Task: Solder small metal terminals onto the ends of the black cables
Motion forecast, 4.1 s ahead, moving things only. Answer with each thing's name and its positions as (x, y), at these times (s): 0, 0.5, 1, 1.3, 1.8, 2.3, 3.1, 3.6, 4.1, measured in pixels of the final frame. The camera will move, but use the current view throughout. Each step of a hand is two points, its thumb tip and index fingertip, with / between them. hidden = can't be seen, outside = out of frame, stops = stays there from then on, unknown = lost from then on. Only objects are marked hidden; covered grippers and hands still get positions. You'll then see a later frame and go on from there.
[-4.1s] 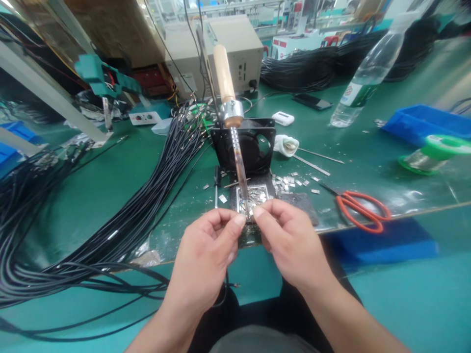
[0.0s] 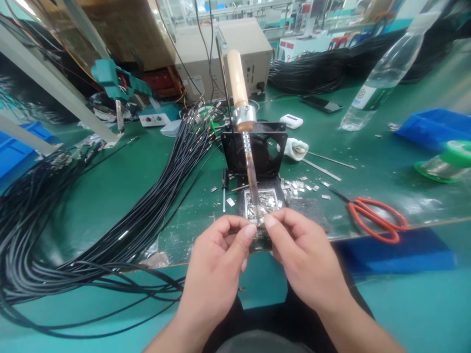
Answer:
black cable with metal terminal: (259, 225) (259, 224) (259, 224) (260, 233) (267, 248) (271, 260) (270, 268) (263, 267) (258, 261)
dark gray square pad: (309, 213) (309, 213) (309, 213) (309, 213) (309, 213) (309, 213) (309, 213) (310, 216) (275, 245)
left hand: (256, 222)/(252, 234) (256, 222)/(252, 233) (253, 223)/(247, 232) (258, 232)/(251, 242) (264, 245)/(257, 251) (268, 259)/(261, 263) (269, 270)/(263, 281) (259, 272)/(255, 280) (255, 263)/(254, 277)
right hand: (265, 215)/(266, 236) (264, 213)/(265, 234) (264, 216)/(267, 236) (268, 226)/(267, 244) (275, 242)/(274, 260) (285, 255)/(281, 274) (302, 260)/(296, 264) (311, 219)/(320, 218) (286, 243)/(290, 247)

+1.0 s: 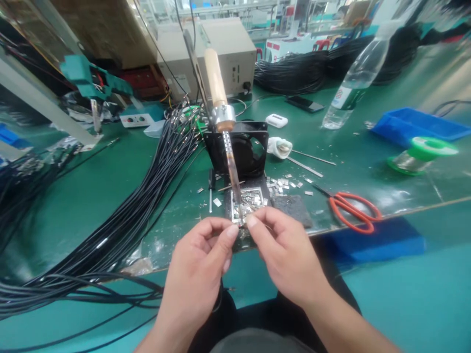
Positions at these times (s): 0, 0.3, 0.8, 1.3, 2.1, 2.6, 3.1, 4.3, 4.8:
black cable with metal terminal: (242, 225) (243, 233) (249, 248) (252, 260) (252, 267) (246, 267) (239, 261) (244, 273) (243, 273)
dark gray square pad: (293, 209) (293, 209) (293, 209) (293, 209) (293, 209) (292, 213) (257, 243) (251, 248) (295, 227)
left hand: (235, 224)/(231, 232) (240, 232)/(235, 242) (245, 245)/(240, 251) (248, 259)/(244, 263) (249, 270)/(246, 280) (240, 272)/(239, 280) (236, 264)/(236, 278) (235, 280)/(240, 289) (233, 278)/(237, 280)
right hand: (245, 216)/(249, 236) (249, 226)/(250, 244) (256, 241)/(256, 259) (264, 254)/(262, 273) (281, 257)/(277, 261) (293, 216)/(302, 215) (267, 241)/(273, 245) (262, 251)/(262, 245) (325, 224)/(330, 215)

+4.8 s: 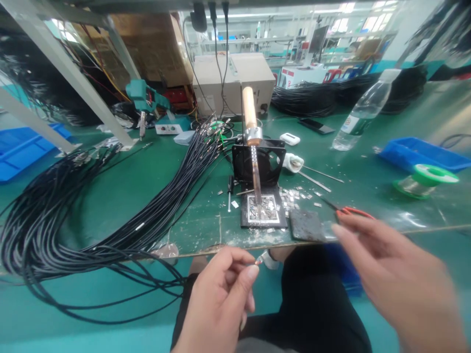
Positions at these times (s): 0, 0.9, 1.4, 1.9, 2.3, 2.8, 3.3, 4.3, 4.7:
black cable with metal terminal: (259, 261) (264, 260) (266, 264) (268, 269) (268, 273) (269, 274) (268, 276) (274, 280) (273, 280)
left hand: (253, 261)/(253, 268) (258, 267)/(258, 266) (262, 270)/(261, 267) (261, 278)/(264, 278) (262, 282)/(267, 284) (265, 280)/(265, 281) (272, 283)/(269, 281) (275, 280)/(270, 295) (274, 277)/(270, 295)
right hand: (332, 227)/(337, 222) (279, 266)/(270, 263) (278, 267)/(268, 261) (283, 273)/(273, 274) (280, 275)/(273, 281) (281, 276)/(273, 285) (284, 286)/(274, 287) (281, 278)/(275, 291) (278, 271)/(276, 287)

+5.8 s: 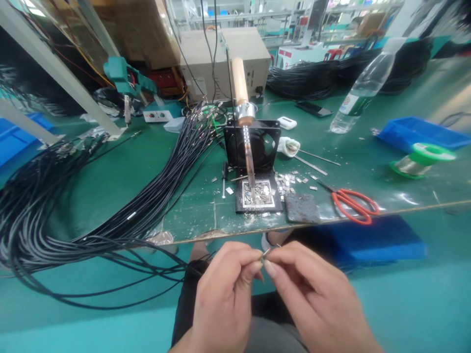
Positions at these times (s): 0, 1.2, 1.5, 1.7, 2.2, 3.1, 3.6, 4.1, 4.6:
left hand: (255, 261)/(266, 267) (268, 257)/(259, 277) (263, 252)/(260, 268) (265, 252)/(258, 269) (267, 258)/(260, 275) (263, 254)/(254, 270) (261, 254)/(252, 271) (259, 257)/(251, 269) (260, 252)/(250, 263)
right hand: (271, 263)/(267, 271) (277, 270)/(269, 280) (274, 255)/(270, 264) (266, 255)/(268, 271) (264, 251)/(273, 273) (267, 253)/(268, 270) (266, 254)/(267, 269) (265, 253)/(266, 268) (262, 247)/(266, 263)

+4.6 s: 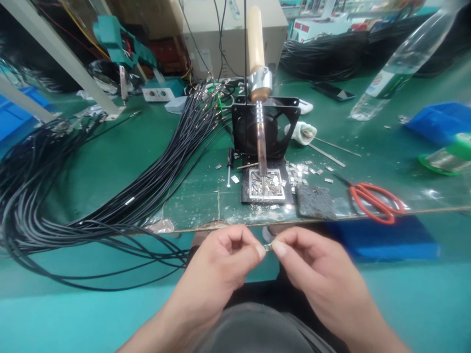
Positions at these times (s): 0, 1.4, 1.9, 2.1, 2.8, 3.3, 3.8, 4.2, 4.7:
black cable with metal terminal: (268, 248) (263, 197) stops
left hand: (267, 247)/(256, 258) (263, 195)/(251, 206) stops
right hand: (270, 242)/(273, 258) (268, 190)/(269, 209) (268, 188)/(268, 205) (269, 188)/(269, 205) (269, 186)/(269, 204) (269, 185)/(270, 204) (269, 184)/(269, 204) (269, 185)/(270, 204) (267, 188)/(269, 205)

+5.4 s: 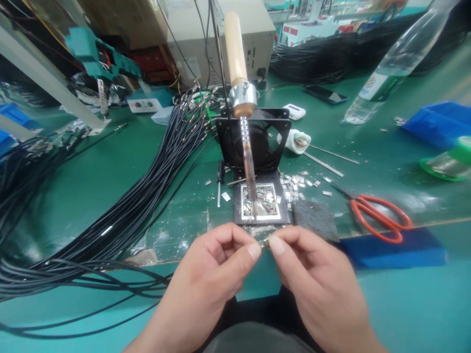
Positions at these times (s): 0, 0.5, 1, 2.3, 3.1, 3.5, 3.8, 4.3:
black cable with metal terminal: (264, 244) (265, 256) (266, 257) (266, 263) (262, 283) (261, 291) (261, 296) (261, 292)
left hand: (263, 241)/(253, 259) (261, 259)/(256, 268) (264, 262)/(266, 256) (256, 274)/(267, 276) (260, 280)/(258, 303) (269, 295)/(256, 315) (263, 289)/(259, 313) (265, 304)/(257, 309)
right hand: (271, 240)/(271, 258) (271, 249)/(271, 269) (274, 248)/(278, 275) (269, 254)/(273, 279) (265, 278)/(268, 297) (266, 287)/(268, 307) (268, 284)/(269, 306) (264, 282)/(266, 300)

